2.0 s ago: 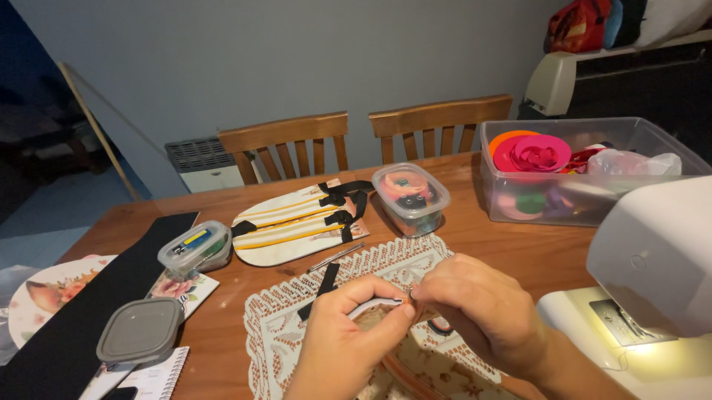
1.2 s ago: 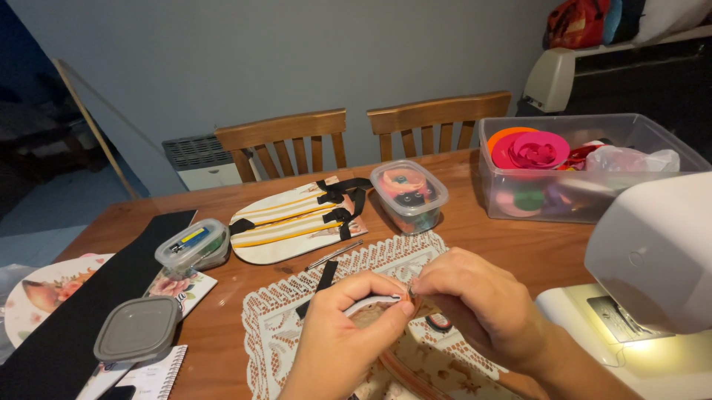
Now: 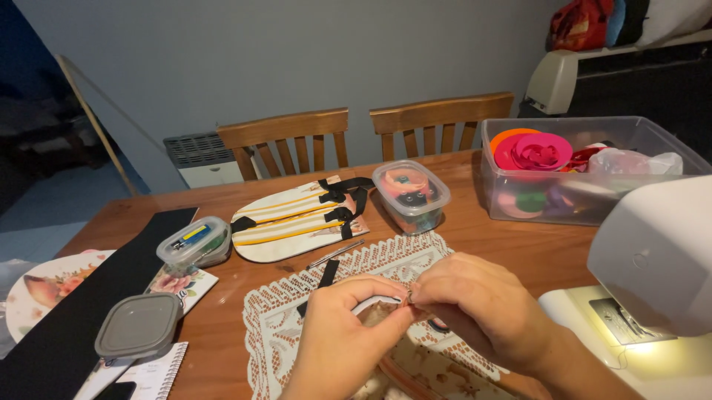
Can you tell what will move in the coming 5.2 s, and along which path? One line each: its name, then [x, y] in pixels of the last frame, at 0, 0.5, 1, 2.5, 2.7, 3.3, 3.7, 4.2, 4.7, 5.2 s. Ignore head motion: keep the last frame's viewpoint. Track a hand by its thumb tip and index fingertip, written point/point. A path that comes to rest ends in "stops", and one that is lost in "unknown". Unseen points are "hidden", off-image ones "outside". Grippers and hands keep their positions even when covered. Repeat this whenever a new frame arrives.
cream animal-print fabric panel with peach zipper: [421, 371] [422, 369] [419, 372] [421, 365] [424, 368] [421, 365] [412, 365] [414, 365] [409, 369] [393, 354]
small metal zipper slider: [408, 293] [409, 295] [410, 296] [398, 286] [407, 284] [404, 279] [405, 277] [413, 277] [415, 282] [417, 287]
left hand: [412, 311]/[411, 303] [420, 311]/[409, 304] [419, 316]/[415, 312] [409, 289]/[414, 282] [410, 291]/[410, 282] [410, 287]/[414, 281] [408, 286]/[415, 283] [402, 283]/[411, 275] [404, 291]/[415, 279] [363, 255]/[359, 262]
right hand: [431, 308]/[414, 299] [426, 309]/[418, 300] [418, 314]/[420, 307] [459, 265]/[415, 286] [473, 250]/[426, 267] [406, 312]/[425, 280] [414, 292]/[418, 276] [425, 288]/[426, 278] [425, 299]/[403, 276] [443, 325]/[431, 324]

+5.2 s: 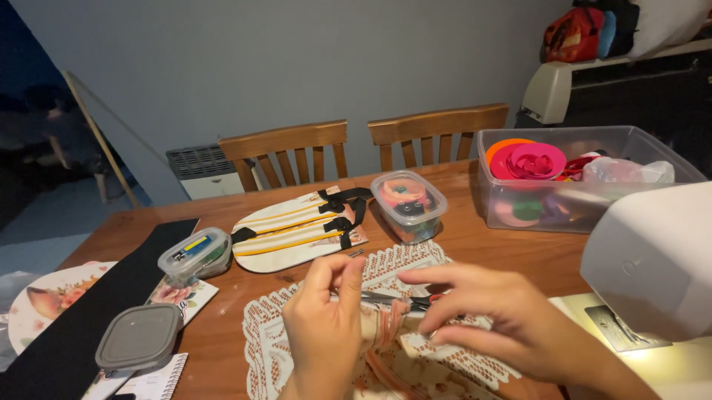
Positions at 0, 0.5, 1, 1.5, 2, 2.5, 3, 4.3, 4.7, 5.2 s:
cream animal-print fabric panel with peach zipper: [389, 361] [395, 356] [401, 363] [396, 370] [416, 381] [418, 387] [418, 390] [411, 371] [417, 378] [427, 388]
small metal zipper slider: [412, 295] [415, 300] [413, 304] [437, 297] [435, 321] [438, 347] [434, 345] [431, 309] [434, 326] hidden
left hand: [359, 264]/[356, 271] [408, 301]/[406, 282] [408, 293]/[400, 284] [407, 309]/[405, 313] [416, 337]/[410, 337] [416, 356]/[408, 360] [419, 355]/[404, 361] [418, 317]/[416, 311] [424, 332]/[416, 328] [413, 346]/[420, 338]
right hand: [436, 332]/[425, 330] [429, 306]/[421, 301] [427, 310]/[413, 307] [449, 302]/[438, 296] [444, 324]/[432, 317] [444, 350]/[439, 349] [441, 354]/[438, 353] [443, 309]/[435, 306] [450, 323]/[434, 323] [448, 337]/[433, 342]

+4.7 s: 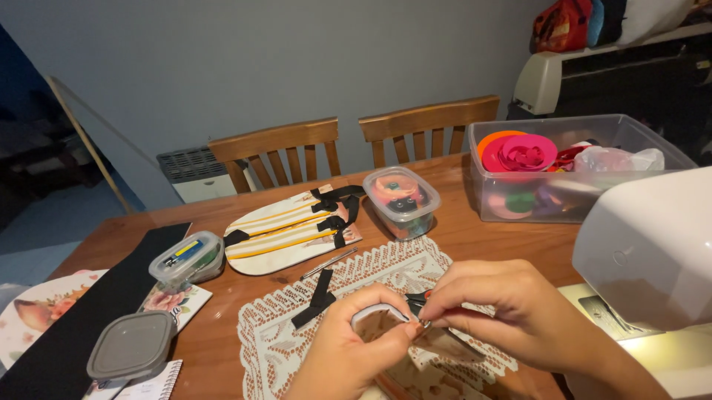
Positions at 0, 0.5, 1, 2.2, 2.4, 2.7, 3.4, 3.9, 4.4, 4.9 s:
cream animal-print fabric panel with peach zipper: [409, 376] [420, 384] [417, 380] [409, 369] [411, 369] [400, 377] [390, 375] [381, 370] [368, 348] [370, 328]
small metal zipper slider: [425, 323] hidden hidden [404, 298] [406, 304] [398, 299] [386, 296] [374, 309] [372, 328] [377, 311]
left hand: [417, 328]/[408, 325] [406, 343]/[413, 335] [416, 333]/[413, 328] [403, 312]/[376, 296] [403, 314]/[383, 297] [393, 301]/[398, 305] [375, 295]/[382, 300] [368, 293]/[374, 297] [306, 249]/[308, 251] [281, 247]/[295, 221]
right hand: [440, 319]/[425, 320] [439, 333]/[424, 339] [436, 331]/[424, 329] [414, 309]/[413, 295] [418, 315]/[414, 301] [406, 318]/[397, 307] [396, 321]/[385, 305] [392, 318]/[383, 306] [385, 333]/[384, 334] [380, 314]/[391, 319]

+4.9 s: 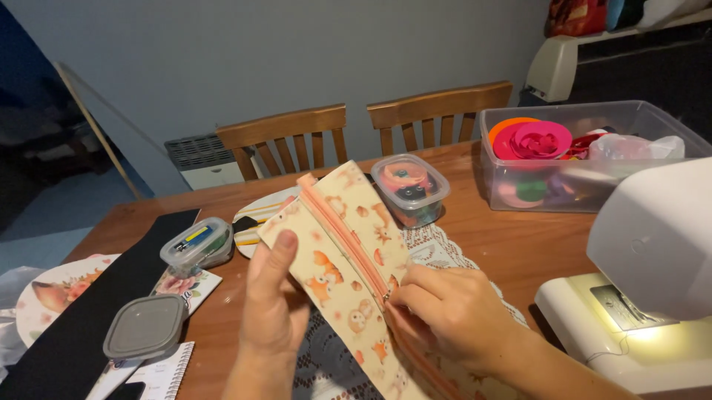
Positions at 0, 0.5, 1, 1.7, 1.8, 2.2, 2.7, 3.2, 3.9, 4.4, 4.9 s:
cream animal-print fabric panel with peach zipper: [380, 313] [372, 316] [367, 331] [384, 338] [403, 339] [456, 360] [468, 383] [434, 377] [427, 362] [444, 362] [456, 358]
scissors with black and red handles: [424, 286] [424, 286] [413, 290] [433, 320] [446, 324] [548, 354] [535, 385] [512, 380] [501, 392] [494, 392] [491, 385]
left hand: [291, 231]/[304, 205] [322, 233]/[314, 223] [352, 248]/[345, 232] [385, 294]/[390, 269] [404, 311]/[417, 276] [445, 363]/[434, 361] [463, 390]/[461, 384] [458, 383]/[462, 365] [431, 379]/[450, 372] [431, 390]/[447, 380] [444, 383]/[451, 374]
right hand: [390, 300]/[402, 305] [397, 340]/[412, 342] [439, 301]/[434, 297] [436, 320]/[439, 307] [435, 336]/[437, 324] [553, 380]/[563, 377] outside outside outside outside/[570, 398] [566, 385]/[594, 399]

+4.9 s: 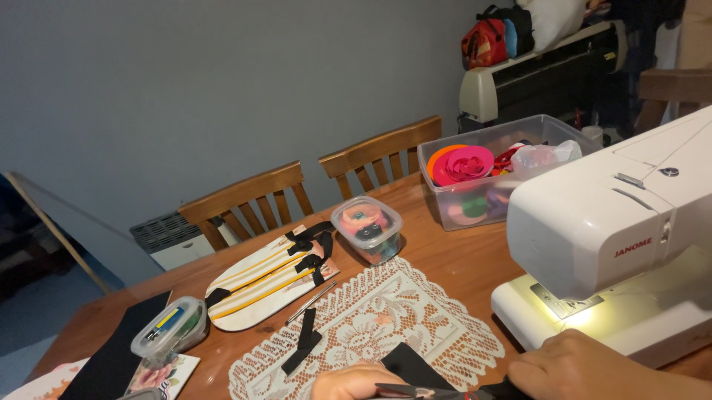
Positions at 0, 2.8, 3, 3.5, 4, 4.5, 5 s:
cream animal-print fabric panel with peach zipper: [409, 376] hidden hidden [251, 374] [334, 337] [364, 333] [372, 342]
small metal zipper slider: hidden hidden hidden [254, 357] [316, 322] [361, 297] [366, 306]
scissors with black and red handles: [451, 393] [326, 385] outside [331, 360] [350, 238] [387, 348] outside
right hand: [523, 378]/[547, 384] outside outside outside [329, 277]/[345, 271] [386, 390]/[391, 385] outside

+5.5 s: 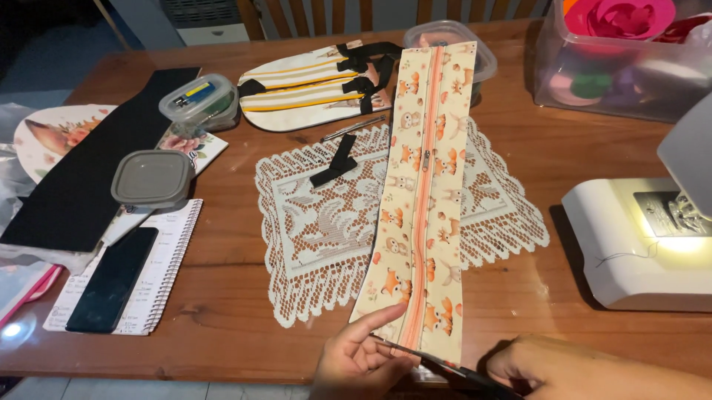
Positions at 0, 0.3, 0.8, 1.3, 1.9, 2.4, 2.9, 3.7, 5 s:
cream animal-print fabric panel with peach zipper: [424, 191] [424, 191] [425, 194] [429, 200] [429, 203] [421, 206] [418, 218] [434, 260] [388, 266]
small metal zipper slider: [427, 159] [426, 158] [425, 160] [427, 166] [425, 167] [418, 162] [411, 169] hidden hidden
scissors with black and red handles: [443, 366] [447, 368] [450, 369] [450, 375] [451, 378] [496, 343] [544, 306] [600, 244] [412, 182]
left hand: [414, 365]/[404, 307] [415, 362]/[404, 308] [426, 370]/[417, 311] [435, 383]/[410, 301] [440, 387]/[415, 304] [379, 398]/[374, 325] [299, 367]/[306, 341] [360, 237]/[418, 241] [434, 318]/[440, 265]
right hand: outside outside/[532, 390] outside/[531, 385] outside/[529, 391] outside/[531, 386] outside/[562, 399] [513, 320]/[514, 310] [488, 295]/[507, 298] [452, 198]/[444, 184]

